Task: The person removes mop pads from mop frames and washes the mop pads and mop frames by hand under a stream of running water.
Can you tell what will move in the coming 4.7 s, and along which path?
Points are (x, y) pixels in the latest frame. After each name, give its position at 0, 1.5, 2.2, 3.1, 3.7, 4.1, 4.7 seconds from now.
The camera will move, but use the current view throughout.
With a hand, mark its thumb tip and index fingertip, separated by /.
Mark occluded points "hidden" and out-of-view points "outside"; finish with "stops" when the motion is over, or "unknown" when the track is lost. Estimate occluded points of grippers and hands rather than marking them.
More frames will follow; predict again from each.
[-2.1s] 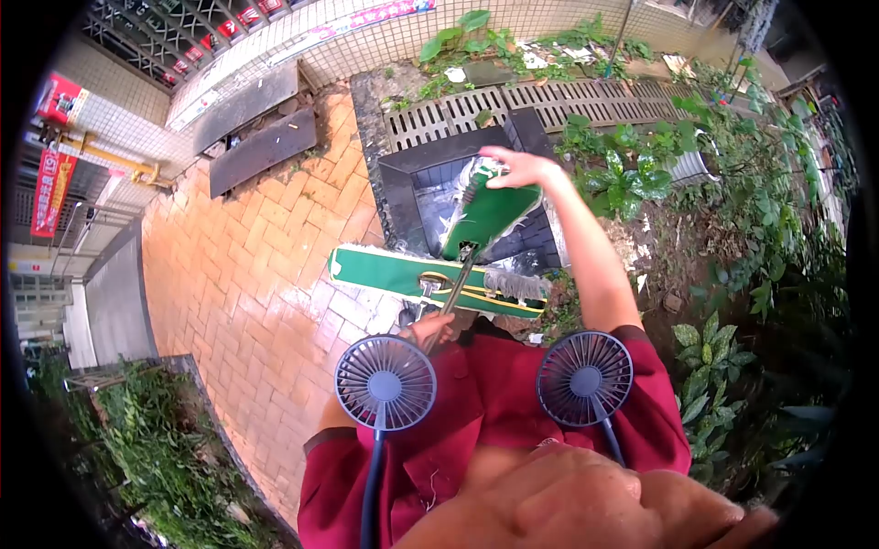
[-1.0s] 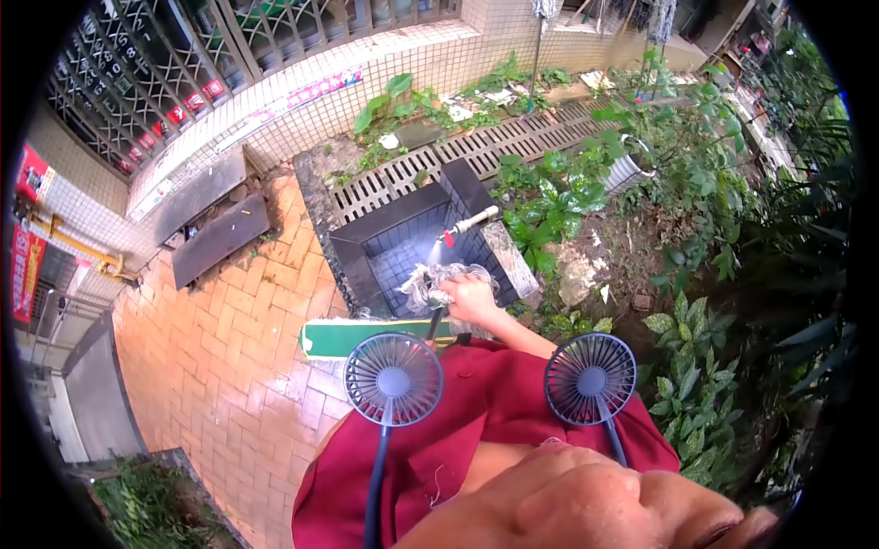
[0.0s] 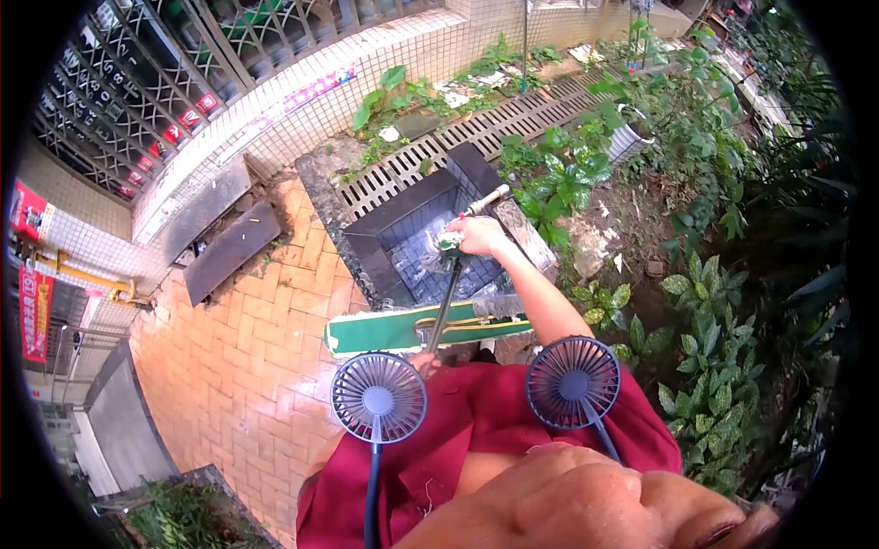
green flat mop with steel handle: (449, 250) (463, 236) (476, 237) (478, 287) (476, 293) (484, 273) (479, 252)
left hand: (432, 352)/(436, 357) (439, 332)/(450, 336) (441, 333)/(451, 338) (447, 339)/(456, 344) (449, 341)/(458, 345) (453, 327)/(463, 332) (453, 323)/(462, 329)
right hand: (460, 242)/(453, 233) (479, 231)/(468, 223) (492, 237)/(484, 224) (494, 299)/(480, 280) (483, 314)/(471, 304) (480, 299)/(468, 292) (496, 256)/(482, 248)

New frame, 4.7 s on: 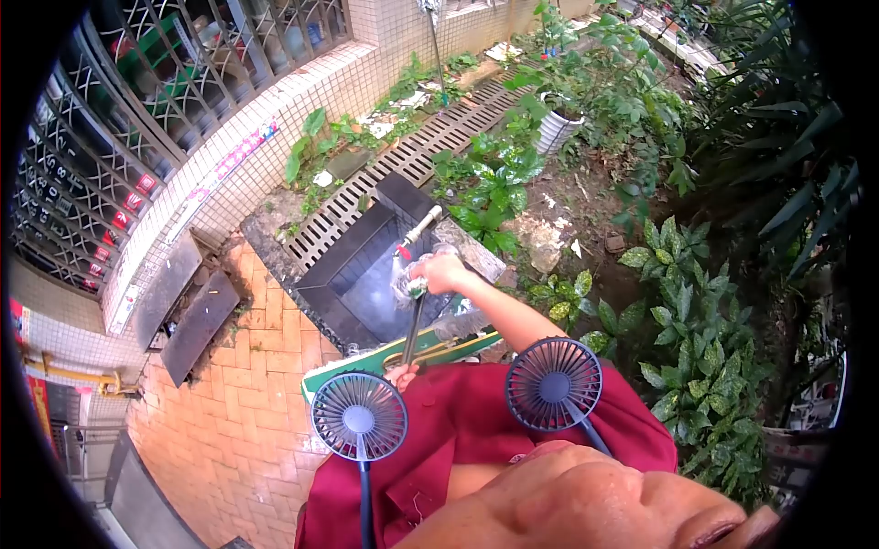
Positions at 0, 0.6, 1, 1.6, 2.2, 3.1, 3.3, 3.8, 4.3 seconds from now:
green flat mop with steel handle: (413, 284) (407, 287) (410, 303) (423, 333) (419, 333) (376, 268) (381, 277) (404, 314) (422, 321)
left hand: (406, 359)/(416, 363) (406, 359)/(415, 364) (409, 360)/(417, 365) (422, 390)/(426, 393) (421, 411)/(423, 419) (404, 364)/(412, 365) (402, 367)/(410, 368) (409, 383)/(414, 386) (427, 402)/(424, 413)
right hand: (431, 284)/(416, 280) (425, 289)/(411, 280) (429, 314)/(413, 301) (463, 380)/(445, 365) (463, 349)/(445, 345) (395, 243)/(381, 246) (404, 256)/(389, 258) (447, 321)/(431, 318) (475, 312)/(455, 312)

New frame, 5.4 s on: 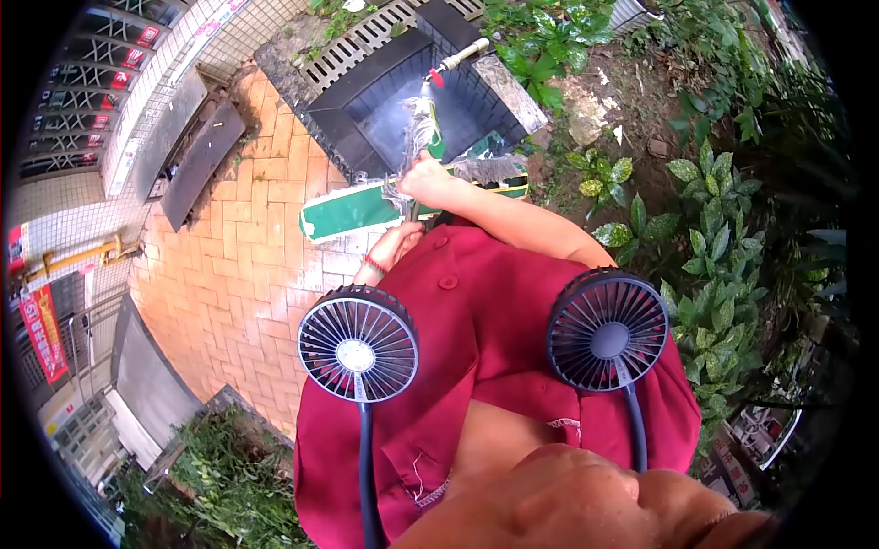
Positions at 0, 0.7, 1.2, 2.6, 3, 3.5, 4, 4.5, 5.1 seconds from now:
green flat mop with steel handle: (423, 135) (414, 104) (417, 113) (410, 168) (396, 160) (388, 145) (380, 129) (387, 140) (460, 124)
left hand: (417, 224)/(422, 230) (407, 200)/(411, 206) (403, 202)/(409, 209) (411, 270)/(406, 278) (412, 277)/(418, 279) unknown
right hand: (415, 192)/(415, 191) (408, 135)/(388, 135) (405, 152)/(389, 148) (389, 225)/(384, 225) (372, 236)/(371, 233) unknown

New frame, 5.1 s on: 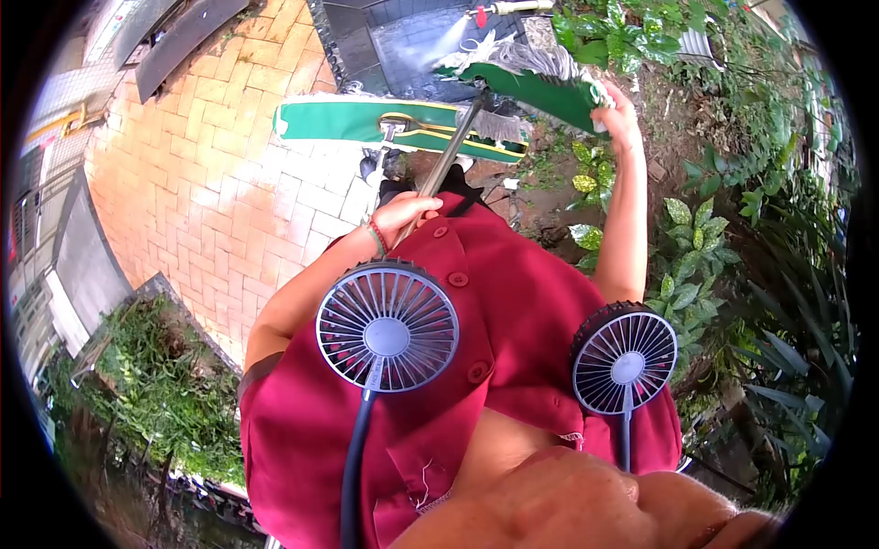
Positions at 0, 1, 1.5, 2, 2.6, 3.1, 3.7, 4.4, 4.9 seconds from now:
green flat mop with steel handle: (501, 81) (530, 95) (474, 92) (457, 57) (455, 80) (459, 126) (467, 125) (466, 101) (473, 58)
left hand: (440, 203)/(436, 208) (459, 204)/(459, 214) (429, 191)/(420, 202) (423, 184)/(416, 187) (426, 193)/(420, 197) (427, 206)/(424, 211) (421, 231)/(420, 240) (427, 192)/(424, 202) (437, 157)/(439, 164)
right hand: (594, 113)/(588, 83) (618, 127)/(623, 108) (505, 146)/(507, 117) (507, 71)/(481, 49) (515, 115)/(488, 100) (484, 198)/(469, 182) (518, 167)/(499, 148) (502, 154)/(487, 145) (539, 79)/(520, 67)

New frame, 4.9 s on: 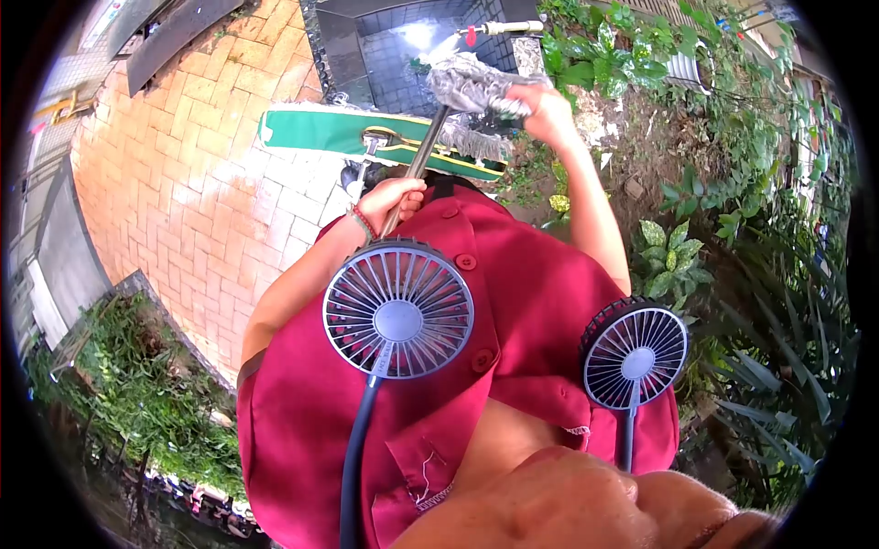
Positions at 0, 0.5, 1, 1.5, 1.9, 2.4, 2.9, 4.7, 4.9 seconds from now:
green flat mop with steel handle: (464, 88) (463, 105) (466, 141) (453, 125) (441, 108) (463, 73) (446, 134) hidden outside
left hand: (422, 184)/(424, 190) (422, 187)/(421, 194) (416, 220)/(407, 229) (384, 221)/(376, 227) (390, 189)/(381, 197) (423, 173)/(421, 177) (403, 202)/(396, 208) unknown
right hand: (526, 111)/(508, 98) (516, 139)/(500, 128) (509, 203)/(494, 193) (463, 202)/(449, 196) (457, 151)/(438, 140) (506, 88)/(494, 73) (467, 201)/(455, 188) unknown

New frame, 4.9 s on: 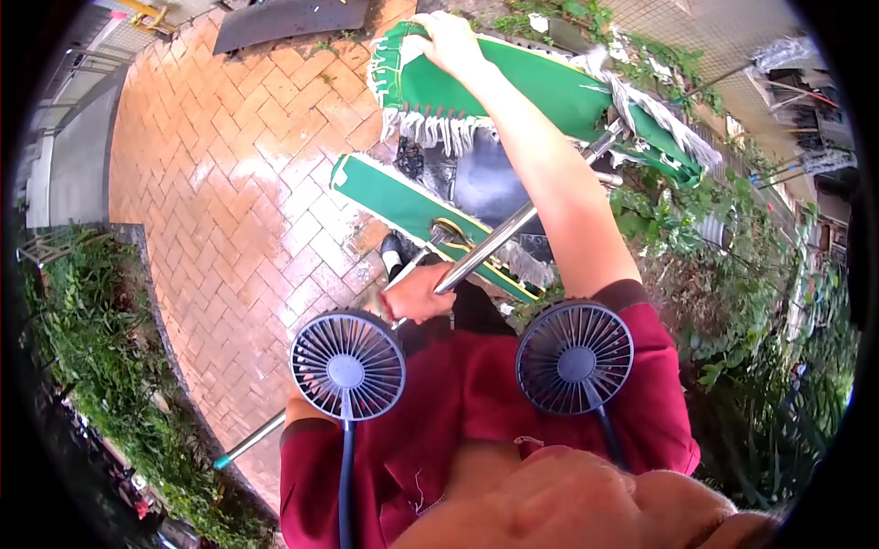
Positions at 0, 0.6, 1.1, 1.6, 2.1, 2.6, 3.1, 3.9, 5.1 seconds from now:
green flat mop with steel handle: (584, 110) (515, 112) (502, 142) (518, 113) stops
yellow-trimmed green mop with white handle: (445, 229) (445, 229) (441, 238) (440, 237) (461, 230) (544, 268) (534, 230) (480, 212) (507, 248)
left hand: (451, 296)/(456, 288) (429, 206)/(425, 202) (370, 160)/(372, 153) (409, 275)/(405, 263) (420, 284)/(409, 278) (487, 320)/(476, 312) (409, 330)/(405, 315) (403, 333)/(397, 333) (346, 362)/(338, 350)
right hand: (413, 39)/(415, 23) (507, 284)/(506, 283) (540, 282)/(555, 287) (545, 287)/(550, 288) (591, 278)/(597, 273) (703, 306)/(716, 294) (661, 242)/(673, 228) (510, 236)/(521, 219) (527, 313)/(534, 303)

